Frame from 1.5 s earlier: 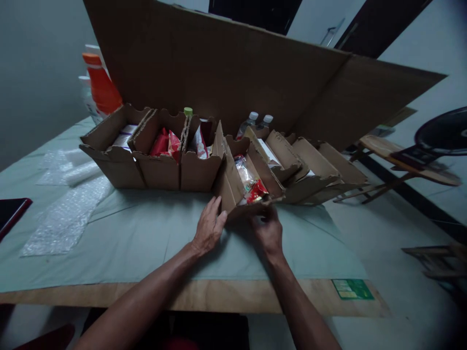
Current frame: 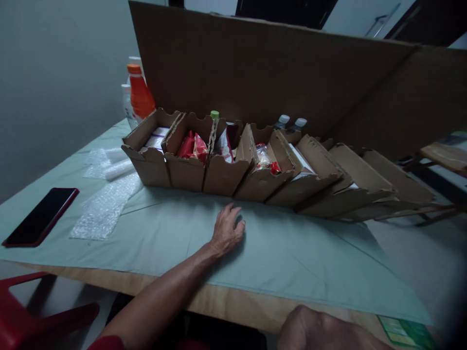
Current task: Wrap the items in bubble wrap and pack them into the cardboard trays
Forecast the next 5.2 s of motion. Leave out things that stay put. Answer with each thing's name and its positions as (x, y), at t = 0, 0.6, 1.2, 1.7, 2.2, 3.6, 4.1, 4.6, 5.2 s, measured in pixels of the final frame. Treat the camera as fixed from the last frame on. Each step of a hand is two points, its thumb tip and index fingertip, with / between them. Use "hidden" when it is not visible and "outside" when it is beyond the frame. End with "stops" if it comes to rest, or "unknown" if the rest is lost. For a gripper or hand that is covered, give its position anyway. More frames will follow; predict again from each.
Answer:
cardboard tray with white and dark red pouches: (226, 161) (223, 162) (235, 218) (255, 244) (277, 210) stops
bubble wrap strip: (104, 207) (104, 207) (104, 207) (104, 207) (104, 207) (113, 198) (182, 232) (184, 245) (199, 252)
left hand: (242, 222)/(241, 209) (229, 215)/(229, 202) (175, 233)/(173, 218) (207, 242)/(202, 211) (240, 241)/(229, 204) (106, 205)/(110, 205) (202, 271)/(203, 271) (179, 300)/(188, 282) (174, 265)/(179, 258)

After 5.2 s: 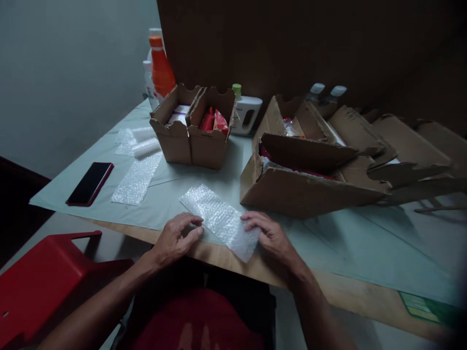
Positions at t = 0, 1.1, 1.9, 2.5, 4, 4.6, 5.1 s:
bubble wrap strip: (221, 221) (238, 222) (251, 213) (227, 220) (225, 217) (221, 209) (217, 217)
left hand: (200, 227)/(204, 223) (199, 219)/(204, 206) (194, 203)/(199, 203) (225, 241)/(229, 215) (202, 224)/(208, 205) (205, 222)/(209, 210) (208, 240)/(213, 222)
right hand: (257, 231)/(244, 229) (285, 242)/(280, 230) (293, 242)/(282, 238) (232, 235)/(228, 218) (228, 249)/(221, 240) (241, 245)/(237, 231) (228, 237)/(220, 233)

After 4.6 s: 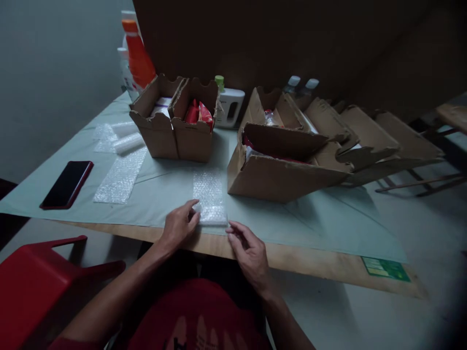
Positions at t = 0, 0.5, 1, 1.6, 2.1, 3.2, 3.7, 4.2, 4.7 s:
cardboard tray with white and dark red pouches: (281, 165) (281, 165) (281, 165) (281, 165) (281, 165) (281, 165) (283, 169) (289, 171) (285, 168)
bubble wrap strip: (209, 199) (206, 203) (205, 208) (202, 210) (205, 215) (233, 223) (449, 152) (286, 152) (282, 154)
left hand: (195, 214)/(198, 202) (199, 230)/(202, 213) (196, 218)/(198, 206) (194, 217)/(195, 205) (194, 216)/(197, 203) (223, 221)/(221, 214) (275, 172)/(279, 160) (278, 178)/(281, 176) (276, 174)/(276, 173)
right hand: (230, 232)/(226, 219) (218, 226)/(210, 223) (214, 228)/(209, 219) (214, 227)/(209, 217) (213, 224)/(210, 213) (247, 229)/(239, 220) (410, 190)/(417, 177) (290, 157)/(283, 154) (291, 151)/(287, 154)

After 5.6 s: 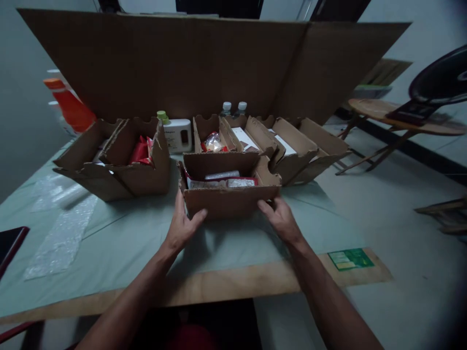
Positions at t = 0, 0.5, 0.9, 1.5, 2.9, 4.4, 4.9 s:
cardboard tray with white and dark red pouches: (228, 189) (182, 194) (191, 213) (197, 207) (172, 171) (142, 150) (142, 150)
cardboard tray with red snack bags: (139, 158) (139, 158) (139, 158) (139, 158) (139, 158) (134, 161) (169, 226)
left hand: (206, 208)/(190, 186) (152, 219)/(147, 195) (165, 239)/(160, 227) (168, 200)/(162, 186) (158, 194)/(165, 186) (140, 209)/(144, 203) (106, 246)/(94, 227)
right hand: (257, 201)/(256, 189) (225, 216)/(222, 206) (228, 239)/(230, 218) (223, 243)/(235, 217) (194, 203)/(201, 204) (143, 171)/(139, 168) (227, 228)/(225, 214)

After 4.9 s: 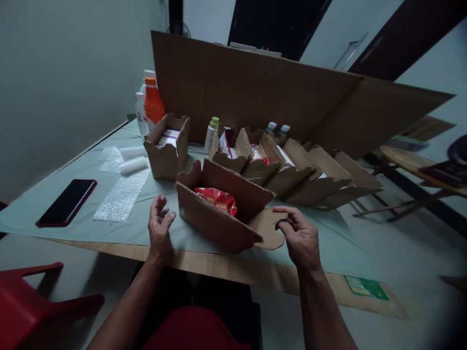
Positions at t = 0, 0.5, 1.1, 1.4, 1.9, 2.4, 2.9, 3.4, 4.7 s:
cardboard tray with red snack bags: (223, 208) (237, 195) (242, 186) stops
long bubble wrap strip: (122, 194) (122, 194) (129, 188) (135, 192) (183, 218) (174, 217) (194, 226) (215, 230) (214, 230)
loosely rolled bubble wrap piece: (134, 166) (134, 166) (134, 166) (134, 166) (134, 166) (138, 192) (117, 188) (114, 191) (114, 191)
right hand: (276, 221)/(273, 210) (254, 219)/(256, 213) (251, 222)/(252, 216) (263, 228)/(262, 221) (200, 239)/(206, 215) (200, 228)/(192, 223) (236, 233)/(226, 234) (252, 237)/(244, 231) (259, 231)/(258, 230)

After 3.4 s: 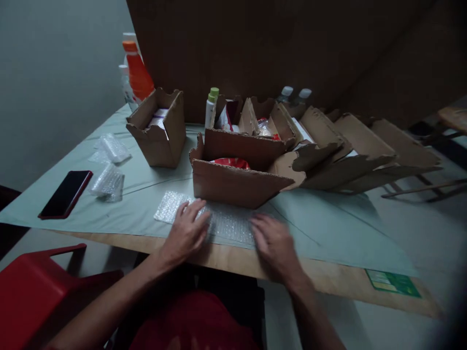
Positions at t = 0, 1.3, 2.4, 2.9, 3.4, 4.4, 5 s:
long bubble wrap strip: (212, 221) (211, 220) (172, 220) (166, 222) (172, 204) (170, 208) (170, 213)
left hand: (202, 222)/(210, 211) (164, 213)/(161, 204) (170, 192)/(176, 179) (159, 234)/(168, 226) (159, 219)/(161, 203) (163, 234)/(166, 218) (165, 231)/(168, 215)
right hand: (254, 227)/(246, 221) (263, 220)/(262, 218) (192, 278)/(180, 265) (175, 250)/(168, 248) (185, 222)/(185, 220) (179, 236)/(173, 230) (178, 233)/(173, 225)

